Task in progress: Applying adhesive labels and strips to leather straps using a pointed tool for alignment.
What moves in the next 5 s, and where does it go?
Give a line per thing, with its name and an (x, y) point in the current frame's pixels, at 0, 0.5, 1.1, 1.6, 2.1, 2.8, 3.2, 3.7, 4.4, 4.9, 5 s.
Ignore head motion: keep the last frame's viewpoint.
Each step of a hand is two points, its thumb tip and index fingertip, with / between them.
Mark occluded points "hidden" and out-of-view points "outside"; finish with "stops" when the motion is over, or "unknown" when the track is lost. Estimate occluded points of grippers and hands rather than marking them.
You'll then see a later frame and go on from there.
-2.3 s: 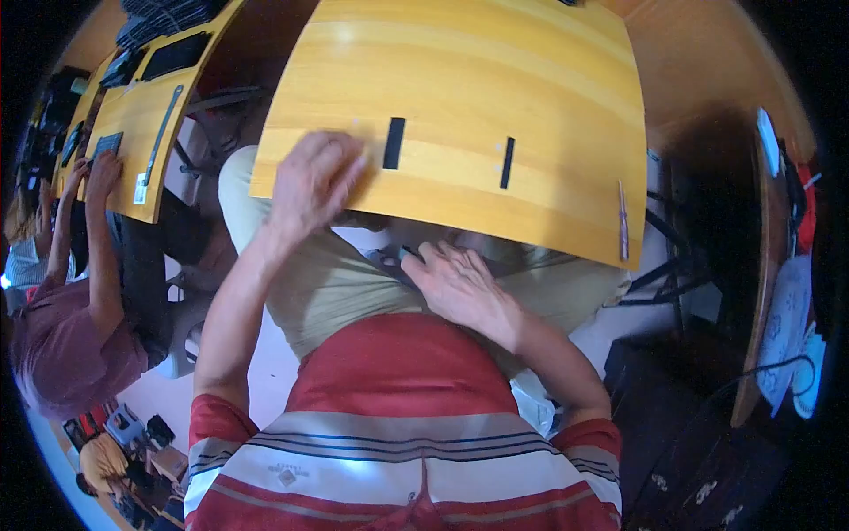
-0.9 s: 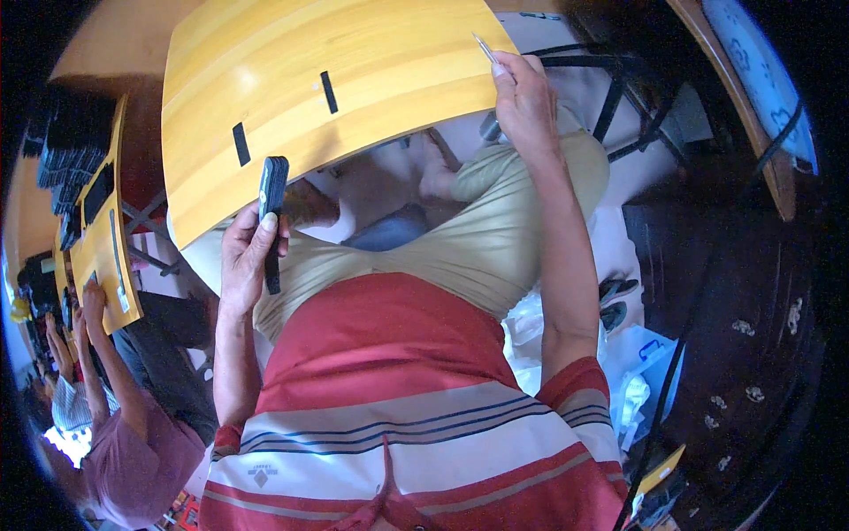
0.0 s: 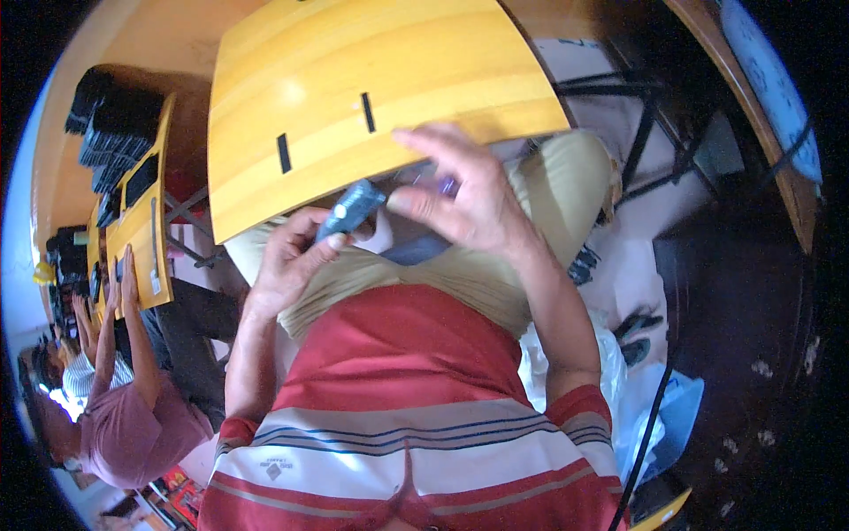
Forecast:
stack of black hook-and-loop straps: (350, 212) (314, 165) (244, 97) (251, 77) (256, 83) (254, 86) (254, 89) (254, 93) (256, 92) (257, 80) (253, 80)
purple-handled pointed tool: (447, 183) (409, 117) (330, 79) (335, 68) (319, 70) hidden hidden hidden hidden hidden hidden
left hand: (340, 240)/(342, 225) (259, 200)/(272, 171) (294, 88)/(299, 80) (299, 71)/(299, 63) (306, 80)/(303, 70) (308, 79)/(302, 69) (309, 79)/(301, 71) (310, 81)/(304, 70) (312, 81)/(306, 73) (305, 78)/(304, 72) (307, 76)/(303, 72)
right hand: (399, 194)/(396, 142) (375, 145)/(375, 121) (310, 96)/(316, 89) (324, 77)/(325, 71) (330, 76)/(318, 65) (338, 82)/(318, 67) (335, 81)/(320, 71) (335, 80)/(320, 69) (347, 79)/(329, 68) (336, 82)/(321, 70) (335, 84)/(319, 71)

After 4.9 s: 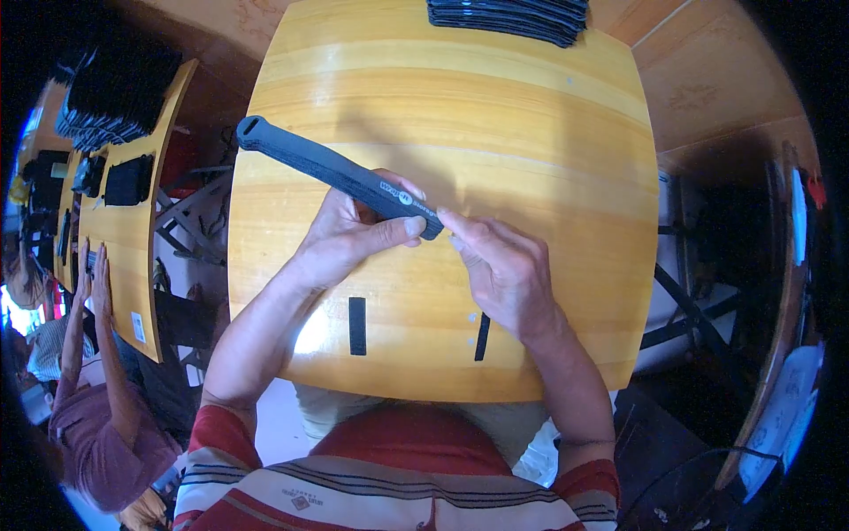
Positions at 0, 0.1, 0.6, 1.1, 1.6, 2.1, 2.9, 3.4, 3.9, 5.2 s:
stack of black hook-and-loop straps: (338, 174) (331, 170) (322, 197) (335, 218) (350, 303) (268, 339) (255, 362) (250, 360) (224, 340) (242, 362)
purple-handled pointed tool: hidden hidden hidden hidden hidden hidden (427, 210) (303, 208) (295, 335) hidden
black strap with white logo: hidden hidden hidden (358, 277) (347, 386) (684, 111) (398, 170) (284, 176) (274, 183) (274, 183)
left hand: (423, 227)/(418, 198) (428, 227)/(418, 199) (408, 292)/(401, 260) (349, 329)/(351, 310) (356, 384)/(361, 374) (281, 405)/(295, 394) (293, 417)/(301, 384) (298, 403)/(300, 374) (276, 373)/(275, 344) (326, 383)/(309, 354)
right hand: (457, 241)/(446, 216) (455, 243)/(443, 216) (442, 281)/(426, 265) (434, 303)/(422, 279) (364, 418)/(360, 417) (730, 156)/(720, 159) (410, 213)/(411, 188) (300, 216)/(304, 197) (301, 345)/(295, 322) (363, 395)/(348, 378)

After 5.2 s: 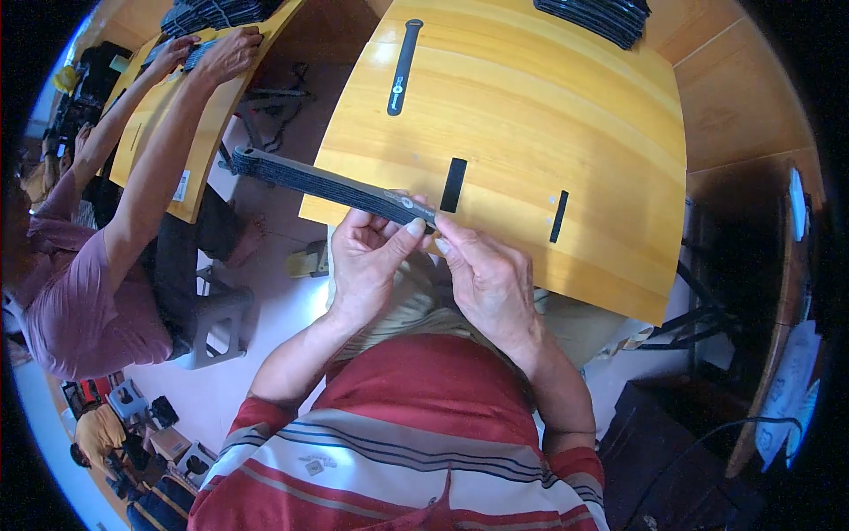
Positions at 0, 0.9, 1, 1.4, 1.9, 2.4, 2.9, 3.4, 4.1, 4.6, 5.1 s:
stack of black hook-and-loop straps: (332, 187) (337, 228) (338, 240) (372, 206) (385, 220) (436, 226) (477, 261) (396, 232) (363, 232) (344, 216) (334, 192)
black strap with white logo: hidden hidden hidden hidden hidden (458, 249) (500, 269) (569, 78) (458, 68) (440, 69) (443, 69)
left hand: (415, 226)/(406, 194) (431, 236)/(416, 209) (433, 239)/(415, 212) (441, 251)/(438, 225) (458, 286)/(453, 259) (436, 323)/(442, 299) (434, 319)/(425, 314) (362, 281)/(381, 286) (370, 290)/(381, 277) (376, 266)/(380, 250) (396, 249)/(399, 211)
right hand: (448, 246)/(441, 221) (458, 253)/(452, 226) (461, 252)/(454, 225) (478, 266)/(464, 240) (494, 296)/(468, 272) (514, 285)/(503, 265) (530, 270)/(533, 266) (589, 116)/(588, 113) (449, 117)/(457, 112) (443, 124)/(449, 111) (436, 267)/(430, 243)

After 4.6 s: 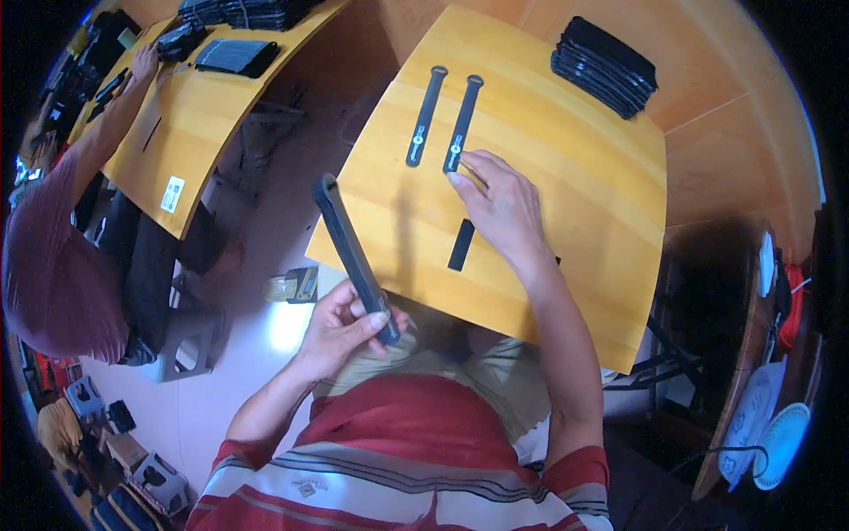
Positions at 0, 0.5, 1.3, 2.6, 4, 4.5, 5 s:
stack of black hook-and-loop straps: (354, 260) (350, 236) (361, 263) (357, 287) (393, 291) (385, 307) (377, 340)
black strap with white logo: hidden hidden hidden hidden hidden (425, 328) (685, 225)
left hand: (383, 314)/(385, 297) (407, 301)/(410, 263) (425, 315)/(423, 275) (438, 316)/(432, 288) (435, 376)/(443, 353) (436, 393)/(445, 366) (385, 417)/(393, 400)
right hand: (459, 180)/(464, 166) (442, 321)/(439, 298) (454, 334)/(456, 315) (464, 327)/(463, 306) (440, 377)/(445, 359) (455, 377)/(456, 375) (714, 215)/(708, 215)

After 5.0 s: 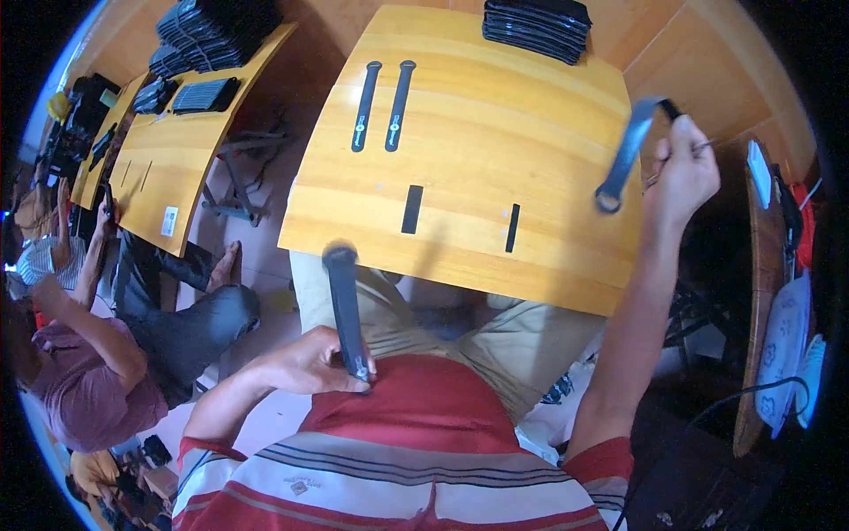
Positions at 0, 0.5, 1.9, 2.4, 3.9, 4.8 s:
stack of black hook-and-loop straps: (348, 316) (310, 285) (300, 254) (301, 267) (308, 295) (312, 306)
black strap with white logo: (634, 135) (486, 108) (430, 114) stops
left hand: (364, 390)/(372, 373) (354, 348)/(354, 325) (362, 290)/(365, 268) (374, 295)/(370, 264) (385, 291)/(372, 273) (386, 294)/(376, 278)
right hand: (665, 117)/(659, 119) (511, 140)/(517, 140) (403, 266)/(399, 246) (405, 305)/(390, 282) (411, 301)/(396, 278) (427, 300)/(404, 277)

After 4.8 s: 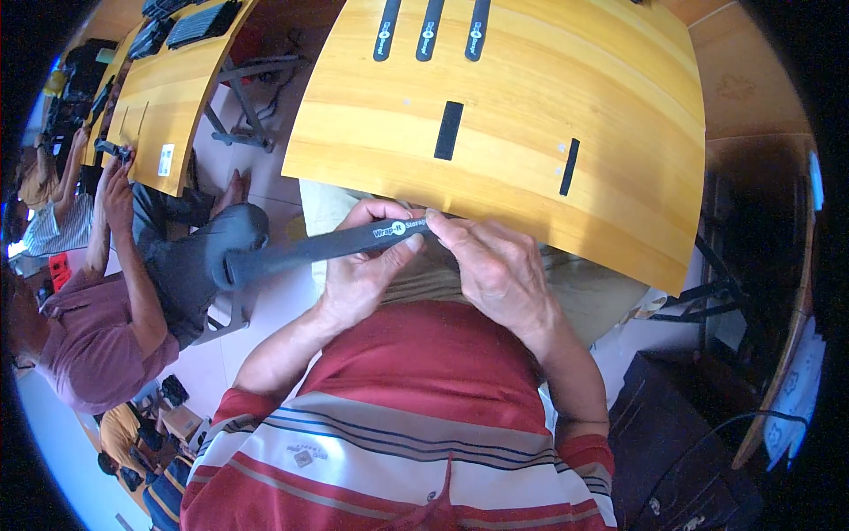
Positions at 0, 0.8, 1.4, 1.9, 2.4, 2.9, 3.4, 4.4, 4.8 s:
stack of black hook-and-loop straps: (322, 247) (327, 226) (336, 194) (353, 174) (347, 179) (352, 187) (368, 185) (394, 193) (454, 211)
purple-handled pointed tool: hidden hidden hidden hidden hidden hidden hidden (499, 283) (550, 258)
black strap with white logo: hidden hidden hidden hidden hidden hidden hidden (404, 198) (460, 224)
left hand: (414, 234)/(402, 213) (425, 236)/(418, 210) (433, 242)/(427, 206) (431, 265)/(439, 233) (430, 246)/(429, 214) (429, 267)/(433, 239) (420, 289)/(427, 251) (441, 307)/(442, 290) (430, 307)/(419, 313)
right hand: (463, 244)/(438, 214) (470, 245)/(447, 215) (459, 246)/(447, 222) (481, 268)/(446, 247) (466, 255)/(442, 226) (477, 269)/(444, 245) (453, 285)/(437, 267) (475, 253)/(480, 255) (499, 235)/(511, 229)

